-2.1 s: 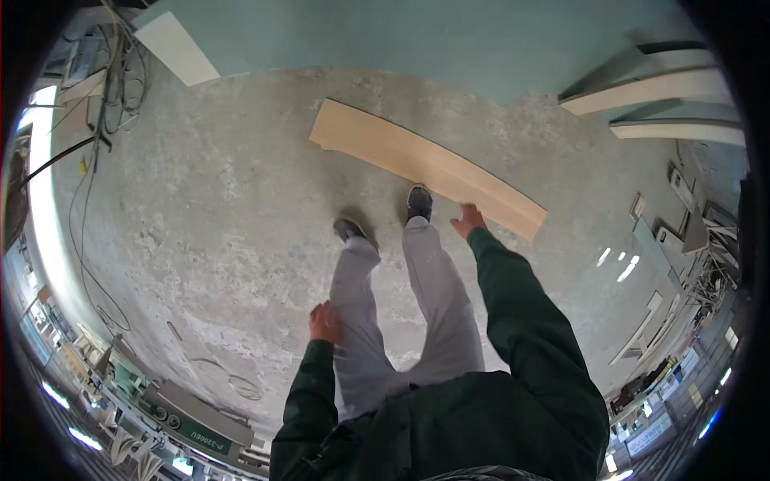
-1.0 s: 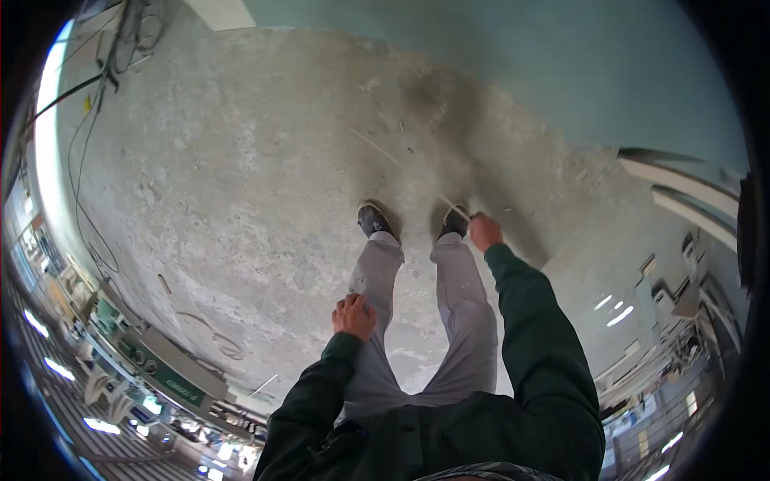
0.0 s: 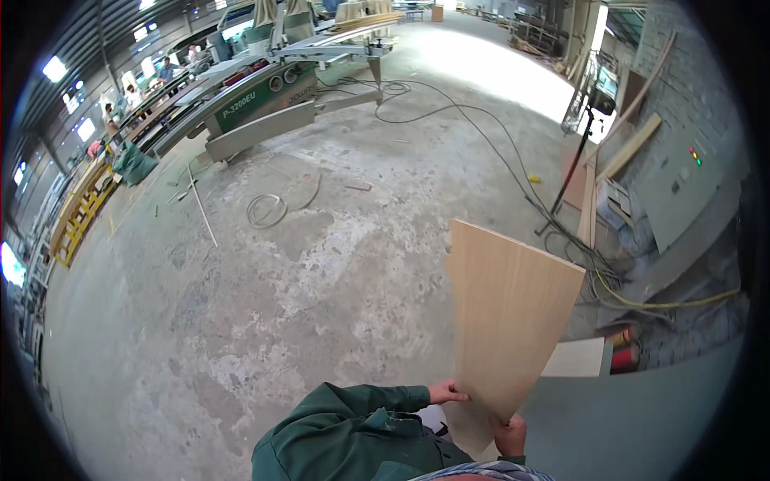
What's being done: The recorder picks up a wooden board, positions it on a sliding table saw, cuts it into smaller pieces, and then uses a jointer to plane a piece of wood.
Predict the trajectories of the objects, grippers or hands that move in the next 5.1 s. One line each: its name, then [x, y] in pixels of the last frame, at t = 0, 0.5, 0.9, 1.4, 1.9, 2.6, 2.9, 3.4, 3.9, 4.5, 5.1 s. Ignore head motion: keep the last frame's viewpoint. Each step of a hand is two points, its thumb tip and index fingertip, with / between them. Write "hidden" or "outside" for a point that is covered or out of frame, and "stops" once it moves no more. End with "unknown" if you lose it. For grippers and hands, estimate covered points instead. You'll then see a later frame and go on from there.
long light wooden board: [502, 355] [492, 197] [389, 156] [400, 126] [402, 94] [396, 57] [397, 52] [393, 51] [376, 49] [372, 69] [339, 51]
left hand: [464, 398]/[472, 388] [474, 228]/[476, 232] [395, 163]/[402, 164] [408, 114]/[412, 115] [416, 70]/[418, 70] [402, 40]/[405, 36] [399, 36]/[400, 33] [391, 38]/[391, 36] [378, 34]/[378, 32] unknown
right hand: [494, 418]/[498, 415] [519, 263]/[522, 259] [517, 196]/[517, 199] [527, 175]/[528, 185] [510, 149]/[514, 157] [477, 89]/[480, 96] [468, 74]/[469, 80] [447, 52]/[448, 57] [428, 50]/[429, 54] [398, 43]/[399, 46] [371, 44]/[371, 47]

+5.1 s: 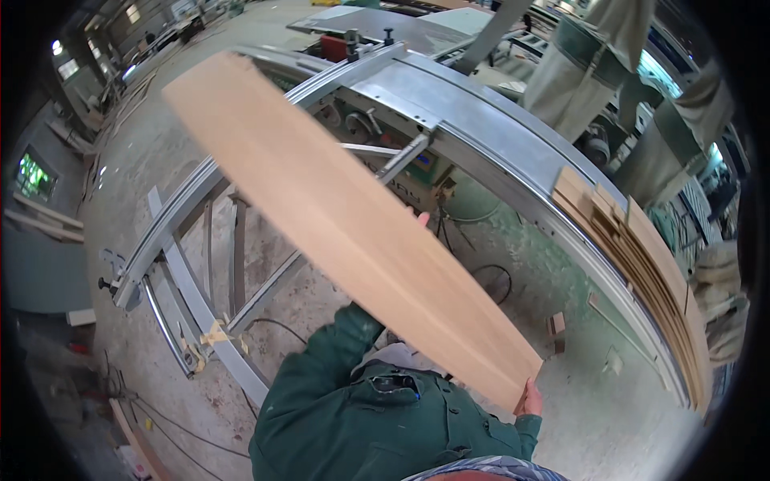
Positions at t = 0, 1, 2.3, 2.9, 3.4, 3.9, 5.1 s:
long light wooden board: [359, 234] [413, 83] [428, 25] [405, 25] [394, 34] stops
metal sliding saw table with crosscut fence: [451, 106] [451, 106] [443, 122] [424, 124] [423, 122] [422, 121] [414, 121]
left hand: [376, 243]/[404, 231] [372, 72]/[390, 65] [399, 94]/[396, 86] [393, 94]/[391, 86] stops
right hand: [533, 378]/[524, 375] [540, 183]/[533, 182] [490, 40]/[486, 42] [453, 36]/[451, 39] [442, 51]/[441, 54] [445, 49]/[444, 53] [437, 52]/[436, 54]

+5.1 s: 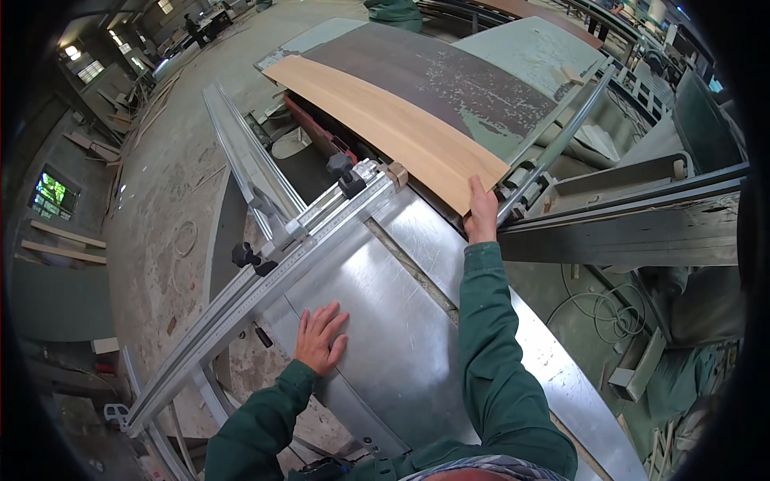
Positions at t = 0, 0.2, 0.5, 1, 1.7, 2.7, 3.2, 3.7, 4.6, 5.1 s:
long light wooden board: [391, 124] [390, 122] [390, 121] [389, 120] [389, 121] [390, 121] [394, 113] [406, 105] [495, 152] [565, 289]
metal sliding saw table with crosscut fence: [401, 330] [400, 329] [398, 328] hidden hidden hidden [396, 316] [402, 308] [423, 342] [432, 376]
right hand: [475, 176]/[473, 171] [476, 175]/[474, 170] [476, 176]/[474, 171] [478, 174]/[476, 170] [480, 172]/[478, 167] [483, 169]/[482, 165] [508, 160]/[499, 158] [552, 162]/[539, 152] [654, 266]/[641, 242] [665, 395]/[662, 372]

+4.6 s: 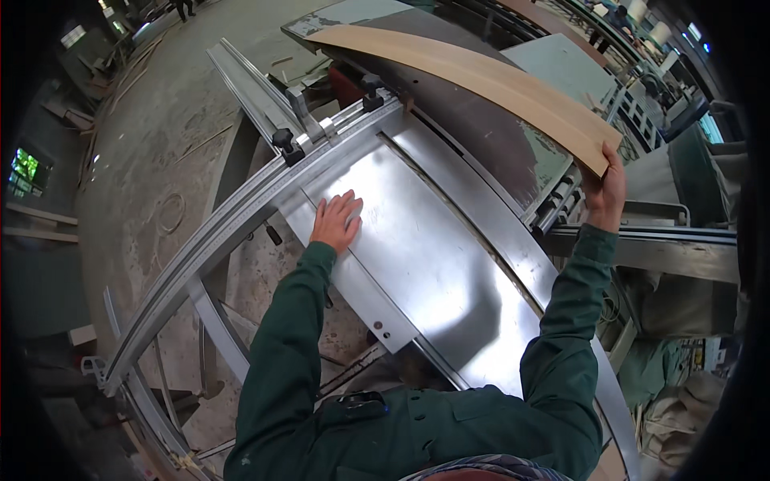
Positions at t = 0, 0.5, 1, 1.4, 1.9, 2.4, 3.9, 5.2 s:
long light wooden board: [484, 76] [543, 156] [563, 184] [595, 204] [603, 231] [593, 256] [584, 262] [581, 263]
metal sliding saw table with crosscut fence: [427, 247] [436, 251] [439, 248] [434, 241] [427, 237] [429, 238] [414, 232] [438, 254]
left hand: [357, 220]/[359, 203] [378, 331]/[360, 305] [377, 353]/[361, 341] [371, 349]/[356, 338] [368, 344]/[356, 334] [374, 345]/[359, 334] [360, 336]/[338, 316] [487, 335]/[475, 318]
right hand: [606, 143]/[594, 135] [655, 256]/[644, 240] [662, 282]/[653, 267] [679, 298]/[671, 283] [663, 322]/[656, 312] [641, 352]/[636, 344] [634, 350]/[639, 340] [630, 345]/[634, 334]

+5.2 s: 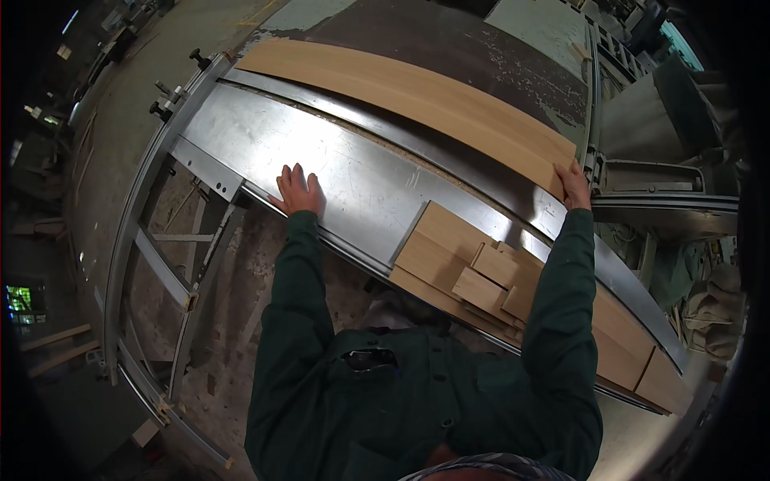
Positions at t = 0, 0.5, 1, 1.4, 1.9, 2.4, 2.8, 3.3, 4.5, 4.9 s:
long light wooden board: [415, 94] [404, 97] [410, 98] [404, 98] [444, 78] [560, 122] [519, 80] [484, 85] [475, 81] [581, 110]
left hand: [313, 178]/[298, 167] [313, 180]/[298, 169] [312, 179]/[296, 167] [310, 177]/[295, 167] [360, 165]/[349, 144] [529, 131]/[549, 141] [473, 82]/[502, 83] [447, 91]/[465, 84] [413, 115]/[442, 107] [532, 123]/[552, 125]
right hand: [558, 165]/[564, 156] [550, 172]/[556, 160] [553, 172]/[555, 168] [554, 172]/[554, 178] [606, 146]/[599, 150] [686, 272]/[672, 249] [552, 453]/[550, 447] [512, 360]/[530, 361] [505, 337]/[520, 339] [512, 366]/[511, 365]

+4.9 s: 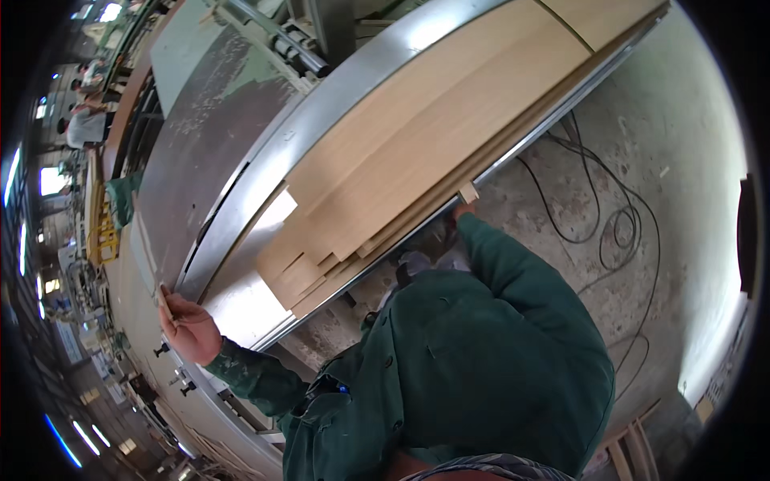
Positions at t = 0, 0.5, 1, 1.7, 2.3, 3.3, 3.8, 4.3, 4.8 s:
long light wooden board: [150, 259] [161, 327] [138, 301] [168, 274] [126, 340] [149, 289] [133, 278] [147, 253] [152, 265]
left hand: [162, 309]/[162, 288] [176, 356]/[171, 345] [172, 334]/[162, 336] [187, 294]/[184, 284] [128, 339]/[128, 322] [212, 337]/[209, 322] [146, 304]/[148, 287] [161, 267]/[167, 256] [166, 272]/[173, 262]
right hand: [450, 208]/[450, 207] [438, 217]/[438, 206] [430, 216]/[432, 208] [567, 147]/[579, 134] [122, 256]/[126, 240] [122, 206]/[134, 195] [137, 121]/[147, 118] [163, 74]/[177, 73] [174, 85]/[186, 84]

